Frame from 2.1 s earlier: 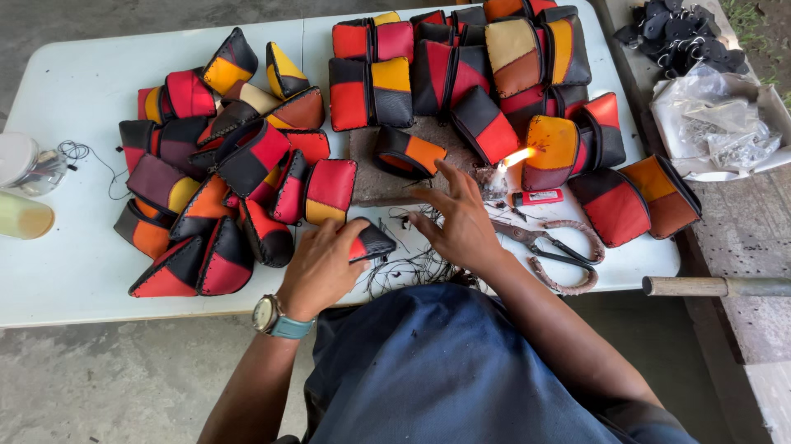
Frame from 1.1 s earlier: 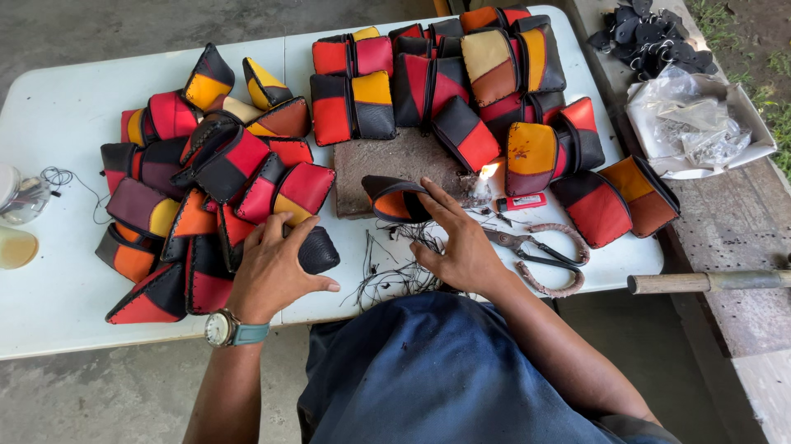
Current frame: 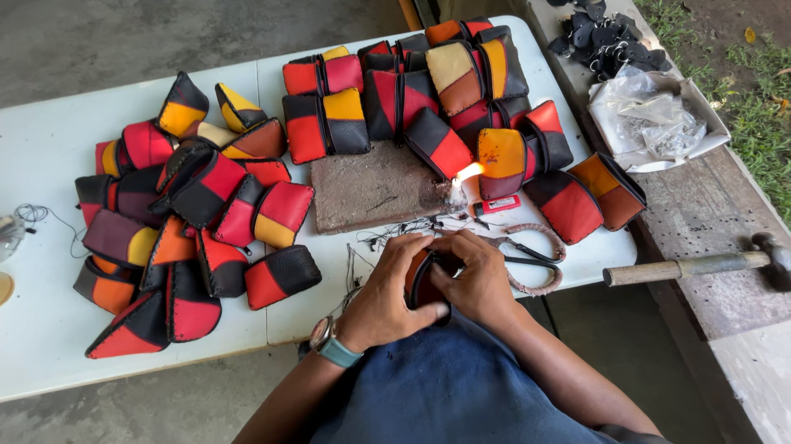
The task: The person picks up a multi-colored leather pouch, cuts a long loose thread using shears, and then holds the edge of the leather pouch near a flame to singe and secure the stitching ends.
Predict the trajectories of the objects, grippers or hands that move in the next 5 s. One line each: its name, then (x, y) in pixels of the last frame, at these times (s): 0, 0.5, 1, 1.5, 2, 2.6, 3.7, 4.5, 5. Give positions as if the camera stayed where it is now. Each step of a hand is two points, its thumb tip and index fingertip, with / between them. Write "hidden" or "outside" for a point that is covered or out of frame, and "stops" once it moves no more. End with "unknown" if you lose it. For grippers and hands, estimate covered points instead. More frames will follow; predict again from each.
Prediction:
orange and black leather pouch: (429, 284) (430, 303) (431, 303) (424, 288) (420, 288) (404, 267) (406, 260) (395, 246) (406, 237)
shears with wrapped handles: (517, 252) (517, 252) (517, 252) (517, 252) (517, 252) (517, 265) (479, 292) (517, 274) (498, 254)
left hand: (441, 309)/(425, 237) (428, 283)/(428, 274) (428, 272)/(426, 287) (414, 251)/(423, 262) (409, 245)/(421, 247) (407, 226)/(417, 234) (438, 208)/(430, 233) (399, 190)/(396, 219) (418, 247)/(397, 180)
right hand: (436, 266)/(435, 245) (444, 284)/(438, 273) (452, 283)/(469, 279) (447, 277)/(442, 270) (448, 272)/(447, 260) (531, 288)/(536, 264) (486, 299)/(477, 297) (518, 297)/(534, 276) (512, 270)/(502, 236)

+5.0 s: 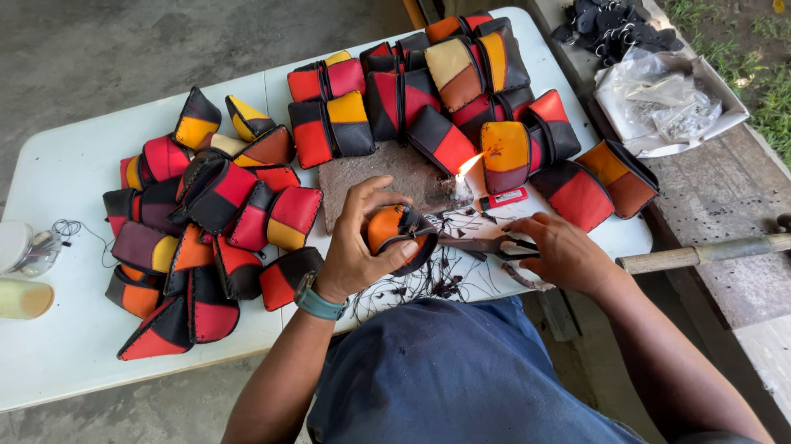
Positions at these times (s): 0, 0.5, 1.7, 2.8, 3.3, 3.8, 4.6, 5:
orange and black leather pouch: (398, 236) (425, 234) (420, 215) (434, 200) (436, 200) (437, 201) (413, 227) (421, 220)
shears with wrapped handles: (504, 248) (523, 239) stops
left hand: (411, 246)/(388, 179) (439, 253)/(430, 207) (427, 242)/(413, 183) (434, 193)/(444, 189) (435, 190)/(445, 189) (436, 192)/(445, 191) (417, 202)/(418, 208) (388, 172)/(400, 174)
right hand: (520, 264)/(508, 229) (449, 240)/(433, 234) (440, 257)/(458, 200) (446, 215)/(442, 199) (449, 214)/(445, 200) (450, 215)/(444, 199) (426, 256)/(429, 210) (436, 255)/(441, 205)

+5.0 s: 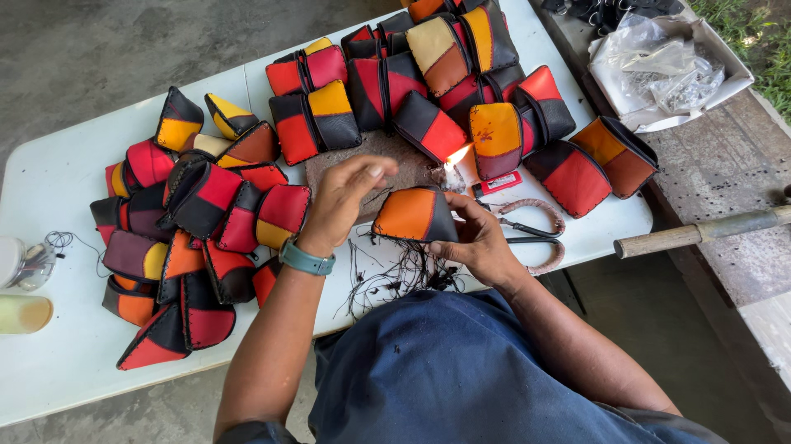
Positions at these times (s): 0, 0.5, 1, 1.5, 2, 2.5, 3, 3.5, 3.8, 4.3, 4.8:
orange and black leather pouch: (415, 216) (413, 218) (418, 216) (420, 203) (422, 200) (422, 197) (421, 197) (423, 199) (391, 184) (398, 191) (408, 214)
left hand: (377, 170)/(390, 170) (362, 208)/(354, 186) (411, 227)/(410, 195) (421, 192)/(419, 180) (427, 186)/(421, 169) (429, 184)/(426, 174) (432, 184)/(431, 168) (419, 208)/(425, 187) (410, 209)/(426, 197) (416, 220)/(434, 198) (413, 251)/(406, 197)
right hand: (433, 251)/(435, 199) (429, 250)/(433, 201) (417, 254)/(447, 190) (422, 233)/(447, 189) (426, 226)/(442, 189) (425, 225)/(443, 189) (427, 226)/(443, 191) (430, 225)/(436, 194) (432, 222)/(442, 198) (412, 234)/(430, 183) (418, 242)/(432, 195)

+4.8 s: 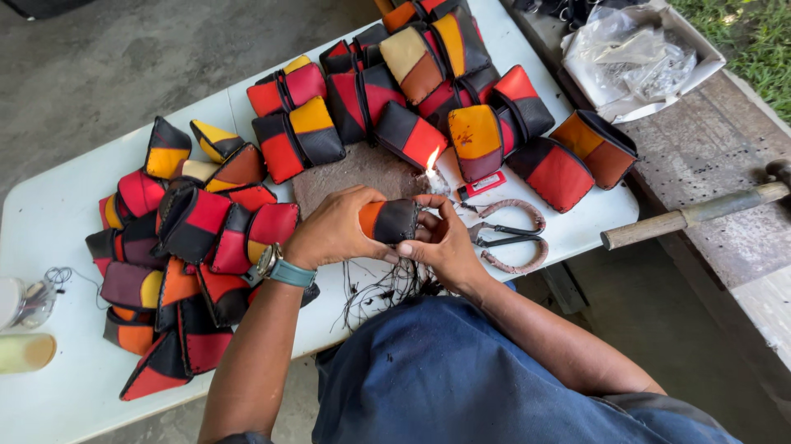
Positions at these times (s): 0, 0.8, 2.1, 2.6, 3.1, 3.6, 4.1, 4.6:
orange and black leather pouch: (389, 221) (404, 186) (400, 190) (382, 208) (391, 202) (397, 199) stops
left hand: (397, 257)/(386, 204) (412, 215)/(406, 177) (404, 217)/(405, 183) (376, 238)/(376, 193) (393, 208)/(396, 184) (404, 175)/(406, 181) (405, 167)/(409, 176) (406, 163)/(412, 173)
right hand: (401, 248)/(413, 200) (412, 208)/(412, 188) (412, 210)/(413, 189) (407, 229)/(417, 189) (406, 219)/(409, 198) (418, 204)/(413, 197) (424, 199)/(416, 193) (429, 194)/(418, 191)

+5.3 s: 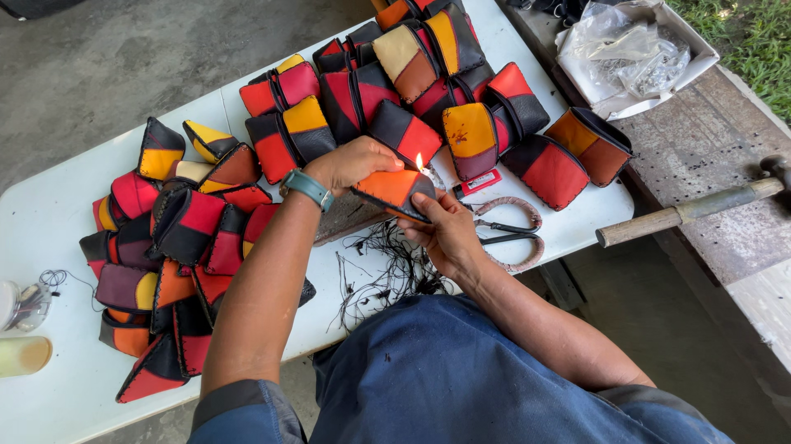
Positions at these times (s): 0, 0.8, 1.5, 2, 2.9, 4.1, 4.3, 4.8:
orange and black leather pouch: (395, 194) (369, 241) (355, 253) (362, 267) (315, 284) (185, 309) stops
red and black leather pouch: (269, 147) (269, 147) (269, 147) (269, 147) (269, 147) (269, 147) (270, 136) (321, 176)
yellow and black leather pouch: (309, 128) (309, 128) (309, 128) (309, 128) (309, 128) (309, 128) (309, 128) (360, 161)
left hand: (398, 164)/(402, 176) (388, 214)/(391, 211) (368, 285)/(360, 217) (395, 296)/(387, 238) (375, 304)/(329, 234) (281, 159)/(206, 132) (295, 138)/(225, 112) (302, 146)/(281, 140)
right hand: (420, 196)/(417, 191) (396, 244)/(402, 206) (406, 240)/(395, 204) (404, 250)/(388, 234) (376, 294)/(373, 247) (378, 283)/(371, 231) (378, 286)/(369, 238) (374, 290)/(366, 260)

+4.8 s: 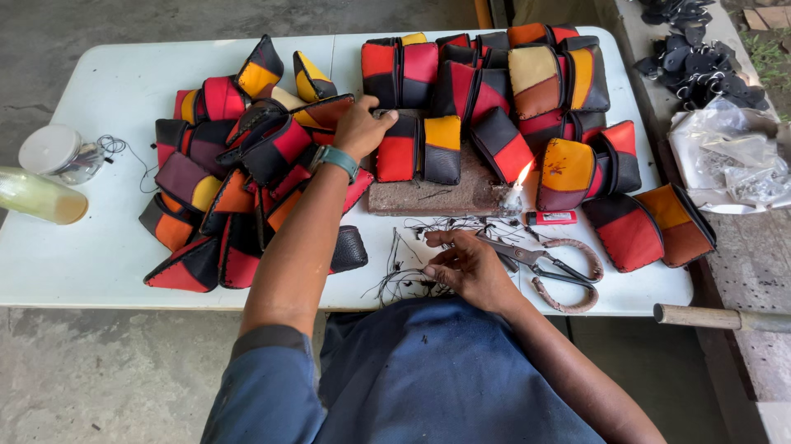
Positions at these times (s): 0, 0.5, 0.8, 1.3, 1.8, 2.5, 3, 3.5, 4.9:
red and black leather pouch: (397, 148) (404, 170) (391, 174) (370, 174) (368, 206) (419, 205) (414, 208) (416, 209) (428, 207)
left hand: (396, 113)/(376, 100) (395, 135)/(378, 133) (376, 145)/(356, 147) (359, 147)/(334, 148) (356, 180)/(335, 176) (401, 204)/(392, 164) (426, 202)/(399, 165) (440, 206)/(399, 168) (440, 219)/(411, 158)
right hand: (429, 270)/(428, 241) (409, 225)/(432, 158) (417, 226)/(418, 162) (414, 224)/(419, 165) (410, 225)/(392, 180) (454, 215)/(438, 200) (450, 246)/(451, 215) (451, 243)/(457, 235) (455, 248)/(459, 209)

